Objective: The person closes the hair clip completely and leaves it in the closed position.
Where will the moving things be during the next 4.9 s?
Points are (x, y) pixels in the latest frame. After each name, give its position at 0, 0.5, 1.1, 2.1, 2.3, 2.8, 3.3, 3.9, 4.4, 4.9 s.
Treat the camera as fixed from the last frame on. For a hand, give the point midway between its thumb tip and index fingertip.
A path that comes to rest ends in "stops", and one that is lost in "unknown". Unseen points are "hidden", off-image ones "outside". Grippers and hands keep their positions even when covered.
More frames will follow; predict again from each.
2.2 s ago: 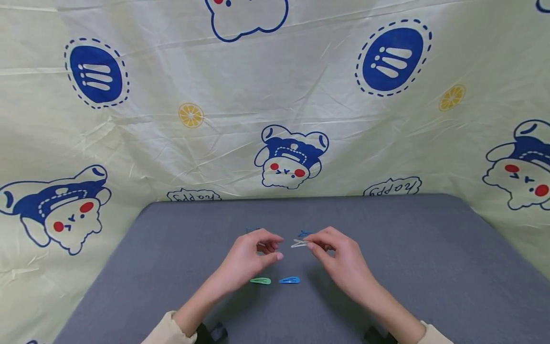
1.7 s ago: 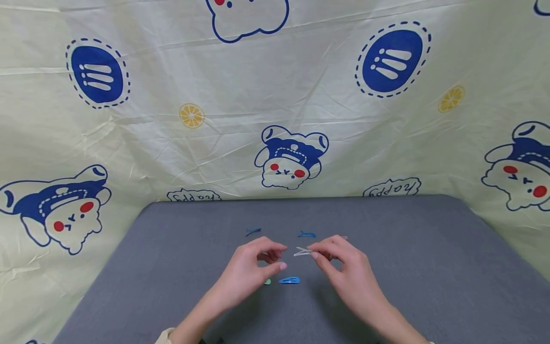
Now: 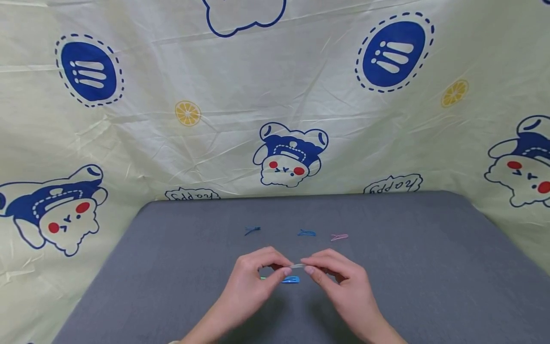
white snap hair clip: (297, 266) (298, 273) (298, 269) (301, 269) (303, 271) (303, 271) (309, 270) (318, 271) (318, 273) (319, 277)
left hand: (304, 267) (302, 273) (305, 270) (304, 270) (305, 275) (305, 275) (309, 272) (319, 272) (320, 274) (321, 277)
right hand: (314, 264) (313, 270) (314, 262) (313, 268) (313, 269) (315, 270) (321, 272) (331, 272) stops

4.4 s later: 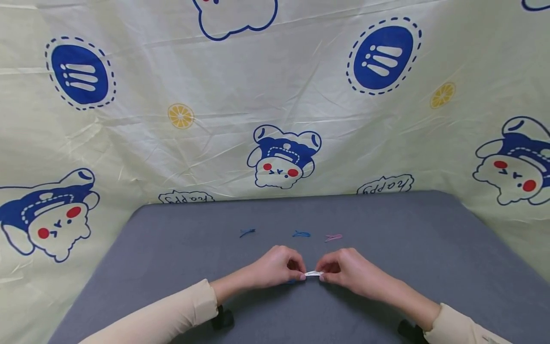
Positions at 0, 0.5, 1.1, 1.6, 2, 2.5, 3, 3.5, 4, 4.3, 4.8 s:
left hand: (314, 274) (315, 277) (314, 279) (313, 273) (306, 250) (300, 231) (301, 230) (299, 232) stops
right hand: (326, 275) (326, 276) (327, 277) (330, 275) (325, 257) (319, 235) (315, 228) stops

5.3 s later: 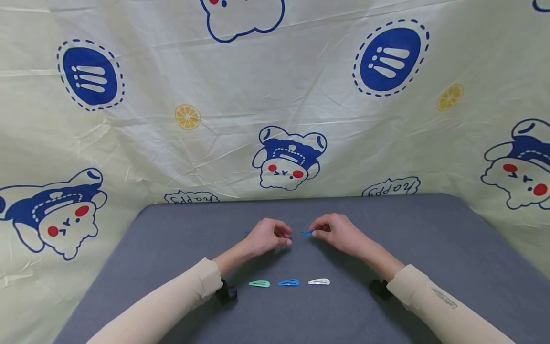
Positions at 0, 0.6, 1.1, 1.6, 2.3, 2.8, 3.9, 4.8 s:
blue snap hair clip: (307, 233) (307, 237) (306, 245) (305, 257) (297, 273) stops
left hand: (301, 236) (300, 240) (299, 249) (296, 257) (299, 275) (300, 276) (301, 274) (299, 271)
right hand: (320, 232) (322, 238) (319, 246) (318, 257) (311, 273) stops

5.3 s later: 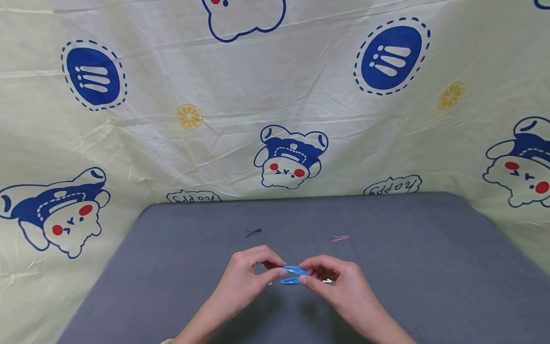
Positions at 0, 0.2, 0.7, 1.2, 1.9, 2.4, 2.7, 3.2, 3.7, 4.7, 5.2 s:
blue snap hair clip: (295, 270) (293, 271) (287, 277) (273, 292) (261, 299) (261, 303) stops
left hand: (298, 268) (297, 270) (289, 276) (275, 291) (264, 299) (263, 302) (263, 302) (262, 300) (249, 272) (247, 232) (250, 230)
right hand: (307, 271) (307, 272) (301, 280) (288, 294) (278, 301) (277, 304) (276, 304) (277, 304) (276, 279) (272, 228) (269, 226)

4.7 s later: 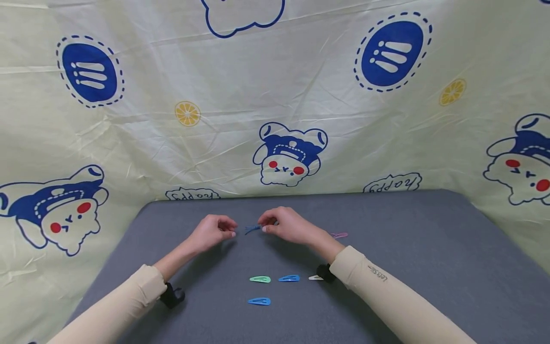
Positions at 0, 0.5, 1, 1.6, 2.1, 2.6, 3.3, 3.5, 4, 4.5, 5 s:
blue snap hair clip: (253, 229) (253, 229) (251, 229) (252, 229) (252, 228) (253, 231) (257, 226) (258, 225) (266, 228) (278, 229) (288, 243)
left hand: (246, 229) (249, 228) (249, 226) (250, 227) (249, 228) (249, 229) (251, 230) (252, 229) (260, 231) (271, 232) (284, 244)
right hand: (271, 226) (268, 224) (264, 226) (265, 226) (265, 225) (267, 227) (271, 223) (272, 223) (280, 226) (292, 229) (302, 241)

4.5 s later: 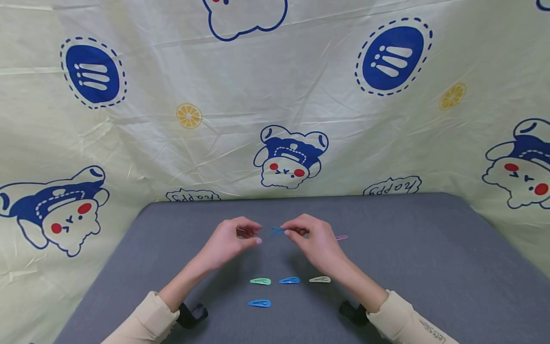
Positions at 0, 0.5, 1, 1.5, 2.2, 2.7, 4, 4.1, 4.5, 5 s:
blue snap hair clip: (279, 230) (289, 244) (294, 260) (291, 268) (291, 265) (293, 269) stops
left hand: (272, 234) (285, 246) (292, 263) (298, 269) stops
right hand: (292, 231) (303, 243) (309, 261) (307, 267) (307, 265) (308, 266) (307, 264) (306, 265) (305, 268) (305, 272)

